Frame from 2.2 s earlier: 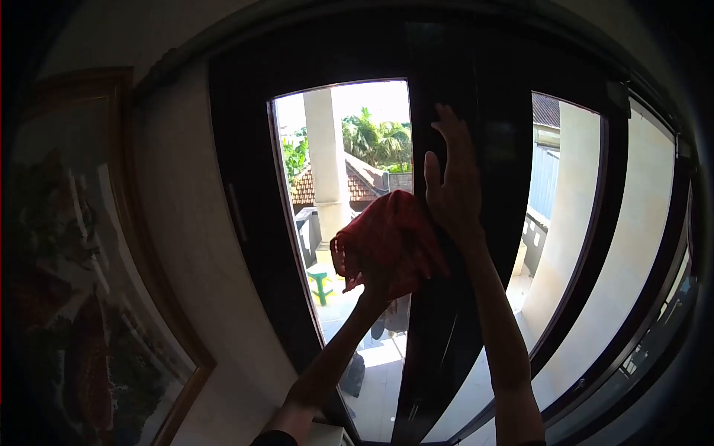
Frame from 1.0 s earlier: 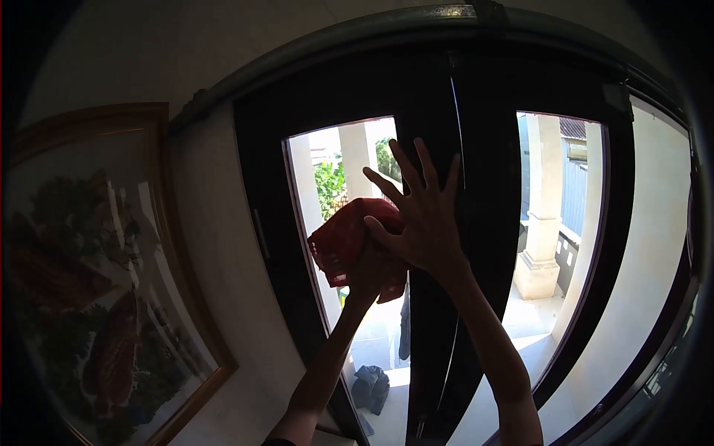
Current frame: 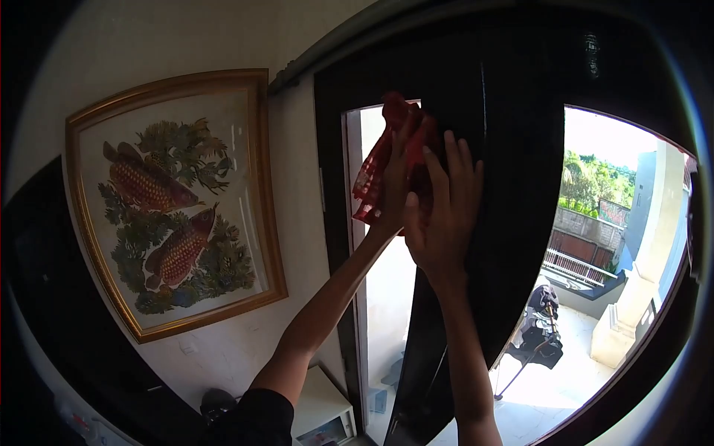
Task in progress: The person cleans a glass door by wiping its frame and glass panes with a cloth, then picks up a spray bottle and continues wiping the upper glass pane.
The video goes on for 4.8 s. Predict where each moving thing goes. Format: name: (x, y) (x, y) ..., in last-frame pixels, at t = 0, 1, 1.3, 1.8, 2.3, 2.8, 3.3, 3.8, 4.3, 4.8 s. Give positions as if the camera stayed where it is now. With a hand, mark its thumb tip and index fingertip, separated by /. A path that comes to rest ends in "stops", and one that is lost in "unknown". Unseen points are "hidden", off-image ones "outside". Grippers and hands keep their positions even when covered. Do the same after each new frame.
red checked cloth: (394, 162) (394, 183) (396, 184) (376, 161) (344, 87) (347, 100) (372, 131) (389, 113) (351, 120) (419, 140)
left hand: (434, 188)/(411, 137) (443, 192)/(438, 156) (412, 207)/(410, 169) (336, 105)/(335, 87) (351, 134)/(341, 109) (365, 243)/(382, 235) (358, 301)/(377, 307) (347, 281)/(372, 288) (346, 277)/(368, 279) (360, 258)/(378, 250)
right hand: (407, 197)/(422, 155) (417, 222)/(423, 191) (364, 253)/(359, 235) (364, 154)/(370, 122) (342, 92)/(327, 71) (342, 109)/(332, 94) (361, 120)/(349, 111) (387, 117)/(376, 103) (339, 135)/(335, 122) (420, 139)/(404, 98)

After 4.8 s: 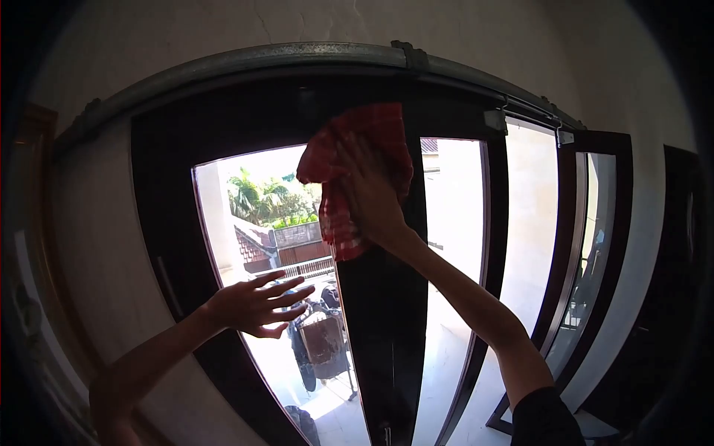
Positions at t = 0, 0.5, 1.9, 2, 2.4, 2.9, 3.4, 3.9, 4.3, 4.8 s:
red checked cloth: (357, 173) (346, 184) (355, 161) (366, 147) (356, 165) (367, 183) (372, 180) (363, 154) (362, 161) (330, 147)
left hand: (286, 326)/(306, 301) (304, 140)/(288, 104) (304, 160)/(291, 115) (295, 155)/(290, 116) (325, 167)/(307, 141) (375, 170)/(352, 139) (394, 196)/(380, 159) (388, 156)/(381, 108) (383, 164)/(387, 113) (347, 130)/(335, 97)
right hand: (346, 174)/(345, 139) (333, 176)/(340, 142) (346, 173)/(339, 144) (341, 152)/(347, 113) (338, 168)/(338, 129) (401, 114)/(390, 109) (406, 131)/(395, 109) (404, 145)/(404, 111) (405, 159)/(410, 130) (399, 182)/(408, 149)

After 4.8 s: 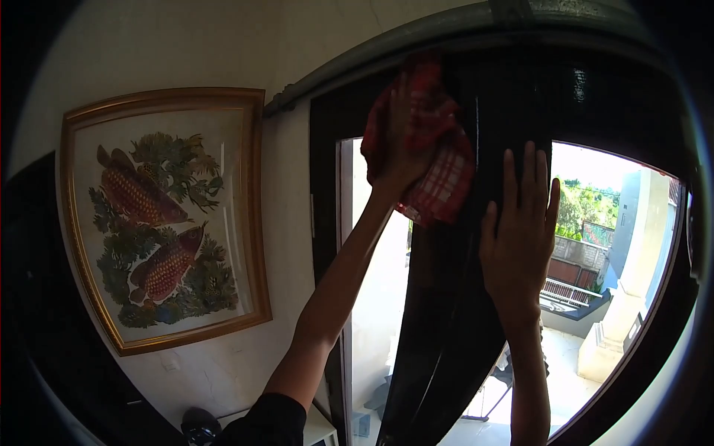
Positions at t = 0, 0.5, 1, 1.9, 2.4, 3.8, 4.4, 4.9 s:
red checked cloth: (419, 139) (400, 149) (334, 144) (336, 175) (333, 225) (333, 236) (336, 184) (333, 255)
left hand: (445, 122)/(428, 83) (431, 141)/(433, 113) (349, 122)/(343, 101) (349, 171)/(333, 143) (343, 224)/(328, 202) (347, 231)/(321, 208) (353, 171)/(323, 145) (350, 250)/(320, 224)
right hand: (497, 203)/(513, 154) (470, 199)/(509, 157) (383, 131)/(399, 106) (353, 129)/(374, 129) (351, 121)/(372, 133) (353, 123)/(371, 131) (350, 124)/(370, 132) (349, 127)/(367, 136)

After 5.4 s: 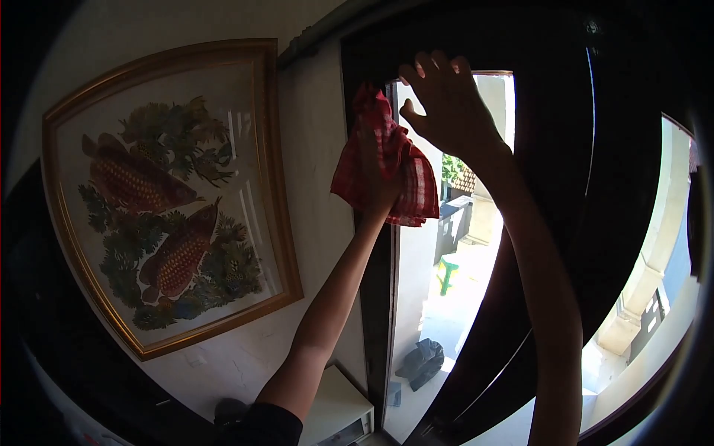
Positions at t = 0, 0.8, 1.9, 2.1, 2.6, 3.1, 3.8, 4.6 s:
red checked cloth: (383, 165) (383, 170) (374, 120) (377, 97) (521, 79) (521, 302) (526, 258) (503, 330)
left hand: (405, 154)/(365, 123) (403, 159)/(368, 126) (385, 101)/(379, 92) (389, 77)/(380, 69) (490, 130)/(475, 79) (544, 307)/(557, 265) (543, 306)/(539, 260) (524, 341)/(535, 295)
right hand: (406, 103)/(409, 72) (430, 86)/(436, 42) (416, 98)/(433, 42) (412, 94)/(432, 44) (429, 125)/(435, 84) (542, 345)/(575, 314) (495, 373)/(524, 356) (470, 391)/(497, 385)

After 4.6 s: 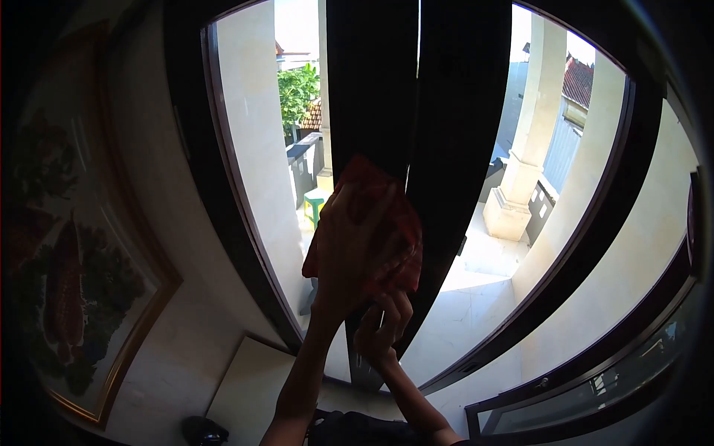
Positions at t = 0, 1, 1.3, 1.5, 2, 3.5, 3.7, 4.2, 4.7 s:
red checked cloth: (366, 232) (395, 134) (372, 198) (382, 131) (387, 135) (377, 265) (382, 202) (392, 179) (408, 174)
left hand: (395, 238)/(387, 188) (228, 157)/(202, 139) stops
right hand: (365, 306)/(389, 290) (369, 188)/(363, 155) (364, 218)/(373, 194) (364, 184)/(346, 154) (371, 182)/(364, 160) (377, 270)/(360, 265) (378, 267)/(362, 262) (385, 208)/(382, 182) (389, 211)/(387, 185)

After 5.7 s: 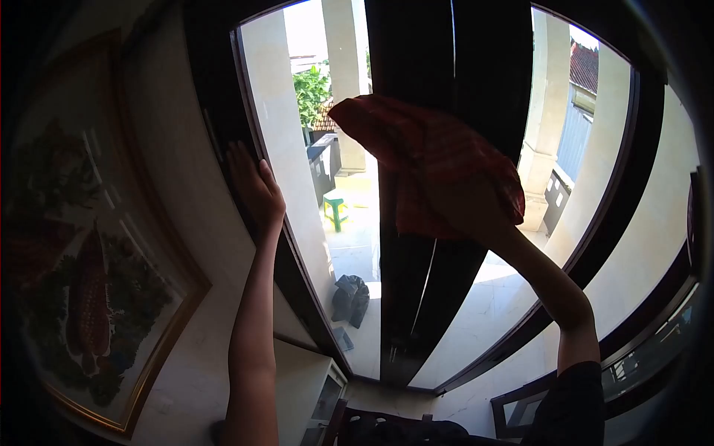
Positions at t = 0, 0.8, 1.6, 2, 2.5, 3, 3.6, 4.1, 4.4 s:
red checked cloth: (435, 165) (437, 181) (448, 155) (416, 235) (416, 232) (417, 190) (417, 166) (402, 254) (414, 181)
right hand: (402, 199)/(387, 172) (419, 178)/(409, 154) (425, 182)/(416, 149) (409, 240)/(406, 224) (398, 248)/(408, 220) (392, 218)/(395, 191) (388, 182)/(399, 152) (375, 246)/(384, 227) (377, 190)/(393, 160)

